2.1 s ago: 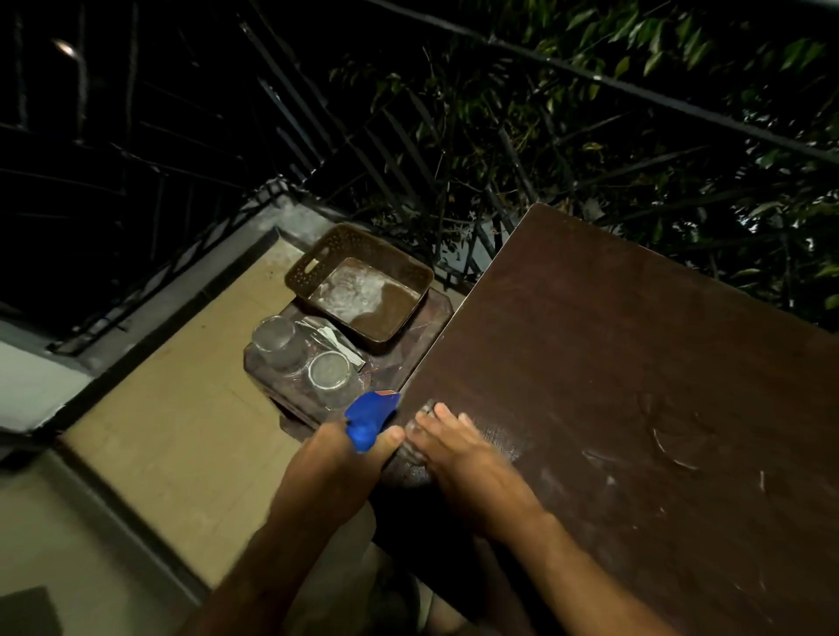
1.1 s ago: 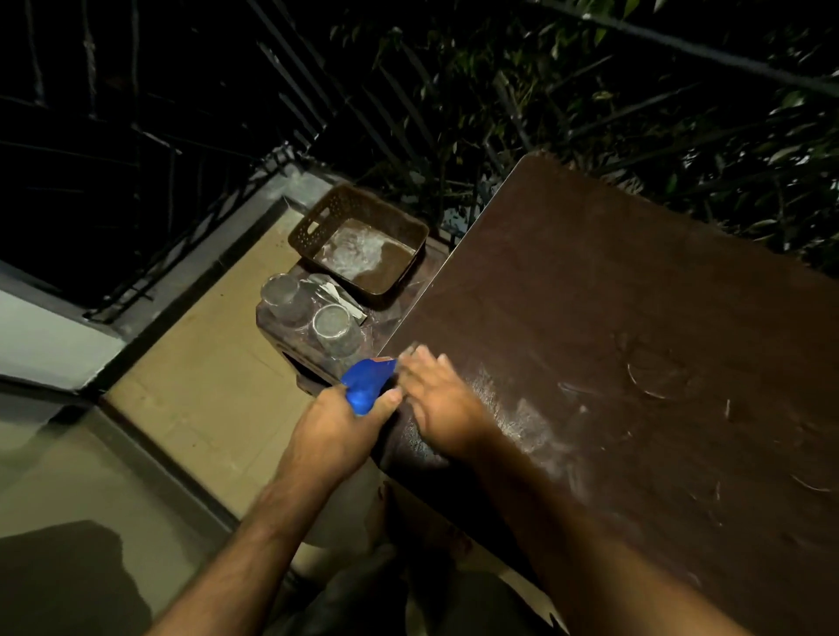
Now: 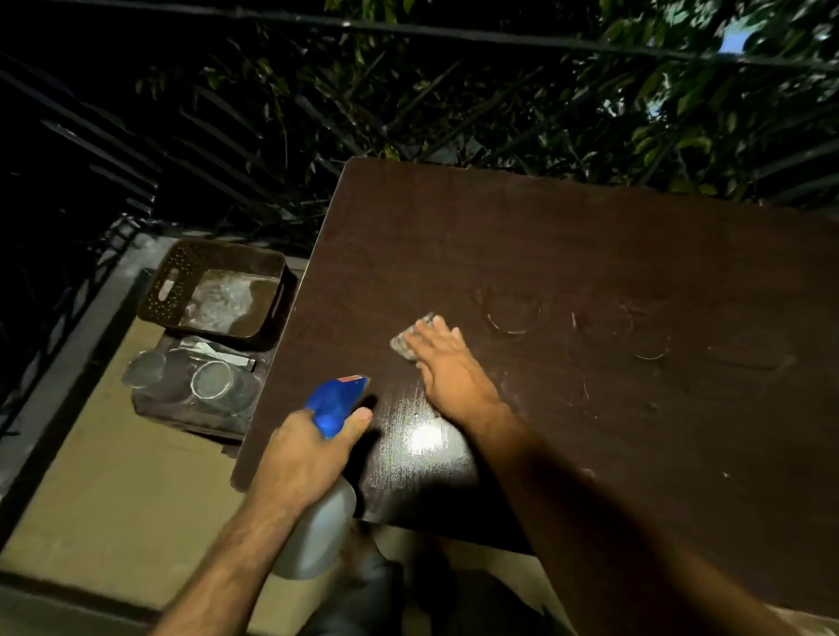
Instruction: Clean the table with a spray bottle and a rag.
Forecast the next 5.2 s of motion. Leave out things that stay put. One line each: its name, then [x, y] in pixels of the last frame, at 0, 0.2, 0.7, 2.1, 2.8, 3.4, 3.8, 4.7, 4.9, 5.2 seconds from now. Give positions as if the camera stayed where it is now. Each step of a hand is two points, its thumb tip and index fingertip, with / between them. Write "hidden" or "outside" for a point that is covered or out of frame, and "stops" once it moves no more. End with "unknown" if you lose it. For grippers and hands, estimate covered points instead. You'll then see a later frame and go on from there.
white spray bottle with blue trigger head: [324, 488] [331, 478] [365, 465] [438, 441] [533, 459] [615, 475] [670, 481] [826, 492] [831, 488] [827, 471]
checkered rag: [416, 341] [397, 437] [500, 361] [676, 516] [783, 545] [775, 518] [650, 519] outside [812, 532] [834, 531]
left hand: [365, 406]/[333, 444] [375, 396]/[340, 437] [420, 399]/[376, 429] [515, 431]/[458, 429] [608, 451]/[550, 454] [714, 475]/[640, 462] [780, 486]/[704, 469] outside outside outside
right hand: [423, 367]/[404, 338] [401, 470]/[379, 451] [507, 381]/[499, 342] [668, 536]/[692, 504] [767, 563]/[784, 532] [767, 540]/[778, 505] [630, 519]/[623, 487] outside [789, 555]/[826, 520] outside

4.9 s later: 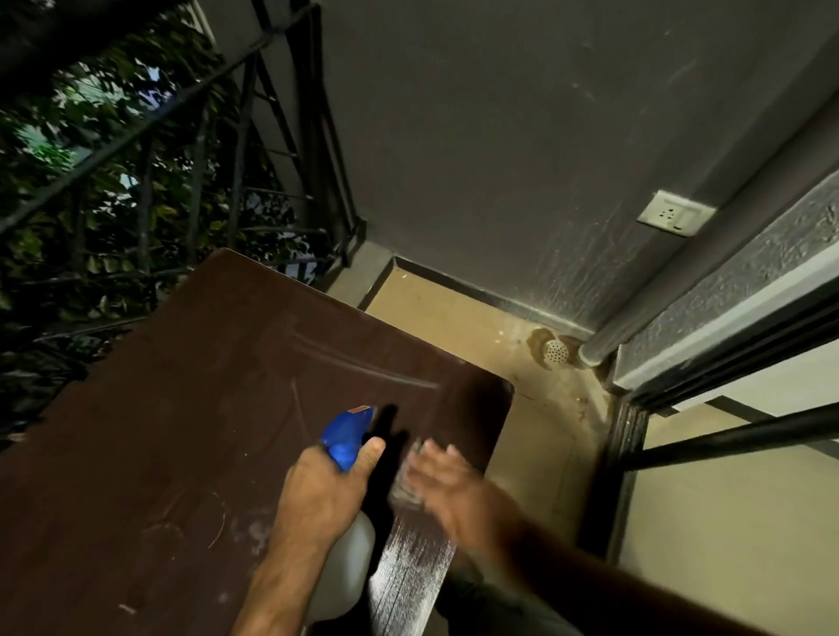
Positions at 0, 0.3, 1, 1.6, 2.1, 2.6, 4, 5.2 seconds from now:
white spray bottle with blue trigger head: [343, 522] [330, 514] [322, 488] [294, 498] [264, 502] [235, 545] outside outside
checkered rag: [413, 477] [415, 462] [391, 385] [361, 482] [307, 396] [276, 332] [228, 463] [148, 511]
left hand: [377, 433]/[348, 474] [359, 423]/[334, 468] [342, 402]/[322, 443] [309, 409]/[292, 454] [271, 415]/[256, 461] [243, 450]/[223, 501] [126, 616]/outside outside
right hand: [425, 503]/[405, 465] [428, 468]/[412, 444] [405, 401]/[389, 379] [385, 499]/[352, 483] [329, 423]/[305, 409] [284, 336]/[265, 318] [245, 475]/[222, 449] [160, 527]/[147, 495]

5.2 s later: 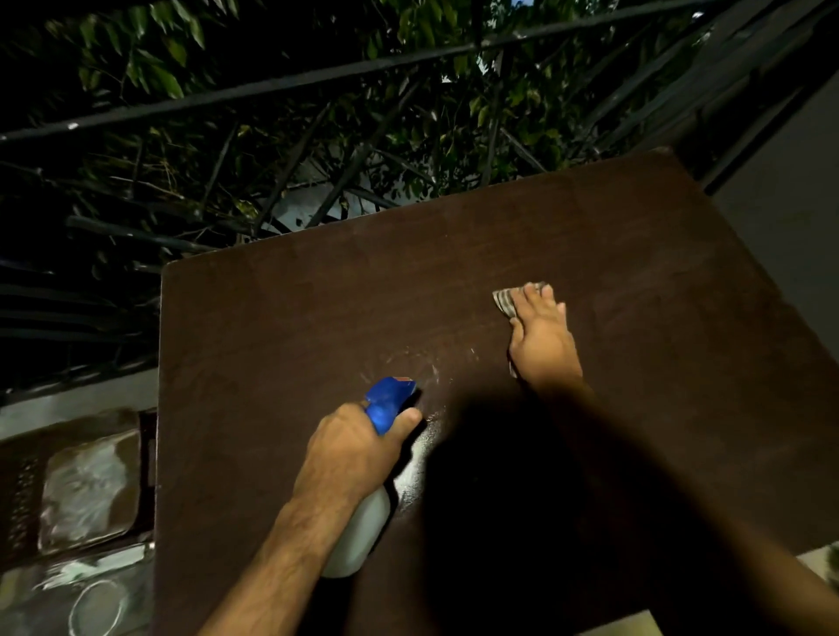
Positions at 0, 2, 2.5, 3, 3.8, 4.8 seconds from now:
white spray bottle with blue trigger head: [368, 488] [388, 584] [558, 453] [365, 325] [293, 341] [434, 347]
checkered rag: [516, 306] [592, 392] [577, 360] [564, 331] [406, 212] [536, 312]
left hand: [415, 403]/[389, 424] [415, 494]/[375, 492] [599, 382]/[564, 364] [382, 234]/[369, 283] [304, 265]/[297, 313] [465, 275]/[437, 306]
right hand: [520, 323]/[518, 294] [604, 405]/[583, 369] unknown

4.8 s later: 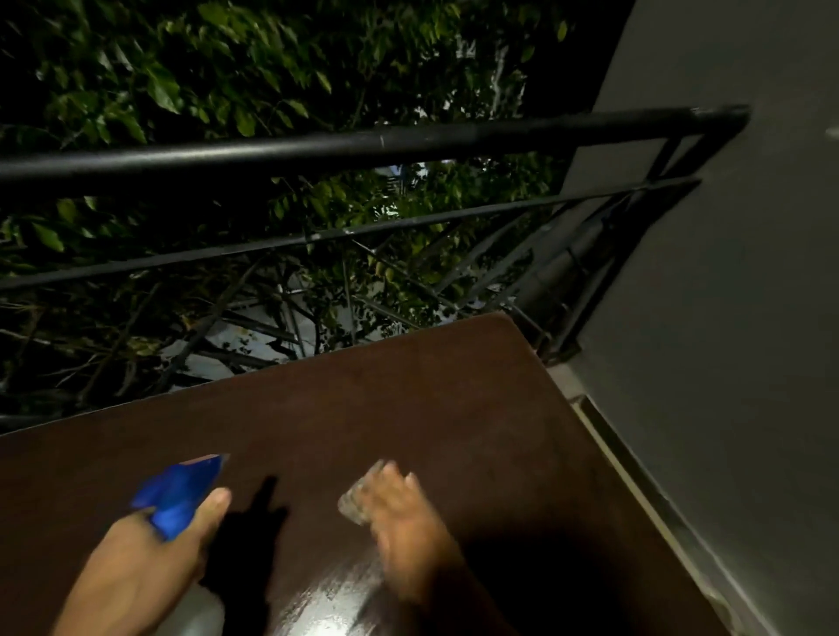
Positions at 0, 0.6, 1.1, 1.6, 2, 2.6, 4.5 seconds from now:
white spray bottle with blue trigger head: [181, 587] outside outside outside outside outside hidden
checkered rag: [363, 496] [502, 493] [500, 605] outside outside outside outside
left hand: [235, 485]/[212, 518] [351, 520]/[316, 582] outside outside outside outside unknown
right hand: [386, 535]/[364, 508] [526, 520]/[513, 491] outside/[488, 607] outside outside outside outside

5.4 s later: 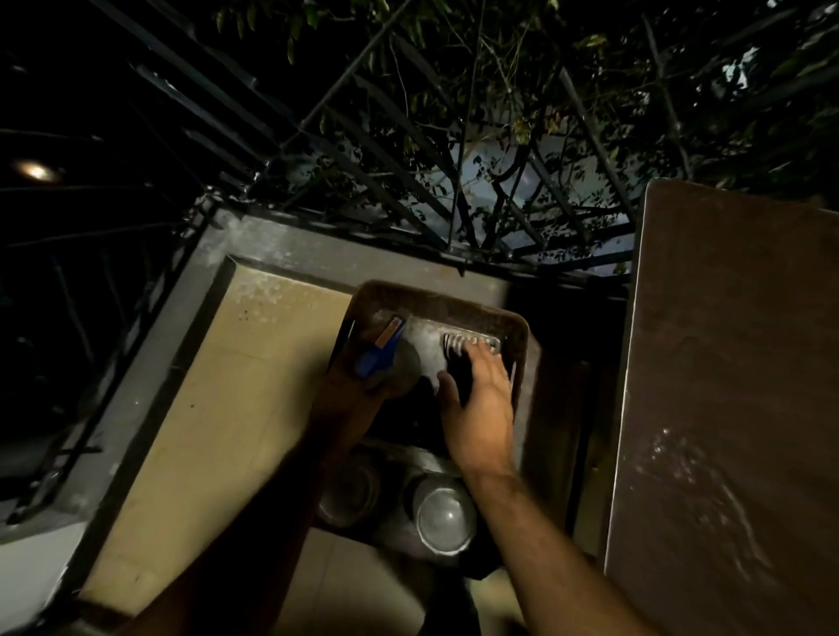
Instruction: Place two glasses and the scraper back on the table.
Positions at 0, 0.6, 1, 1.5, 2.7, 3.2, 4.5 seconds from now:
checkered rag: [464, 359] [470, 384] stops
clear drinking glass: [347, 490] [347, 490] [350, 486] [344, 487] [610, 579] outside outside
clear drinking glass: [443, 514] [440, 517] [445, 513] [445, 515] outside outside outside
left hand: [406, 382]/[386, 334] [395, 499]/[382, 460] [387, 519]/[348, 458] [381, 509]/[327, 468] outside/[623, 544] outside outside
right hand: [447, 374]/[469, 339] [449, 494]/[455, 450] [439, 520]/[464, 486] [405, 545]/[462, 481] outside outside outside

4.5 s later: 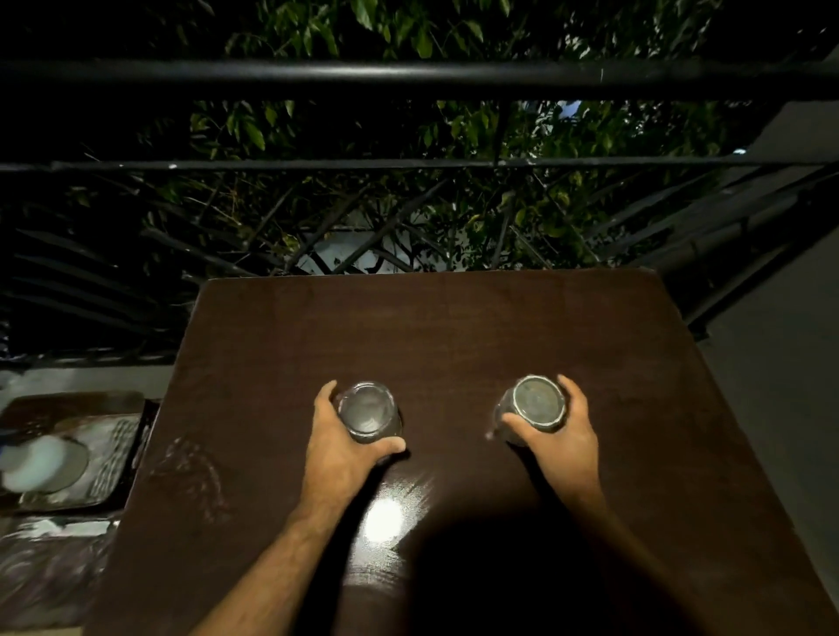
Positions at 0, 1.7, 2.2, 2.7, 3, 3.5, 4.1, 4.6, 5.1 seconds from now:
flat metal scraper with white insert: [59, 528] [59, 528] [58, 534] outside outside [244, 475] [449, 420] [455, 410] [462, 420]
right hand: [508, 412]/[561, 374] [23, 544]/[40, 503] [68, 546]/[86, 517] outside/[24, 526] outside/[3, 511] [232, 516]/[242, 452] [436, 445]/[463, 413] [443, 434]/[469, 408] [485, 448]/[531, 425]

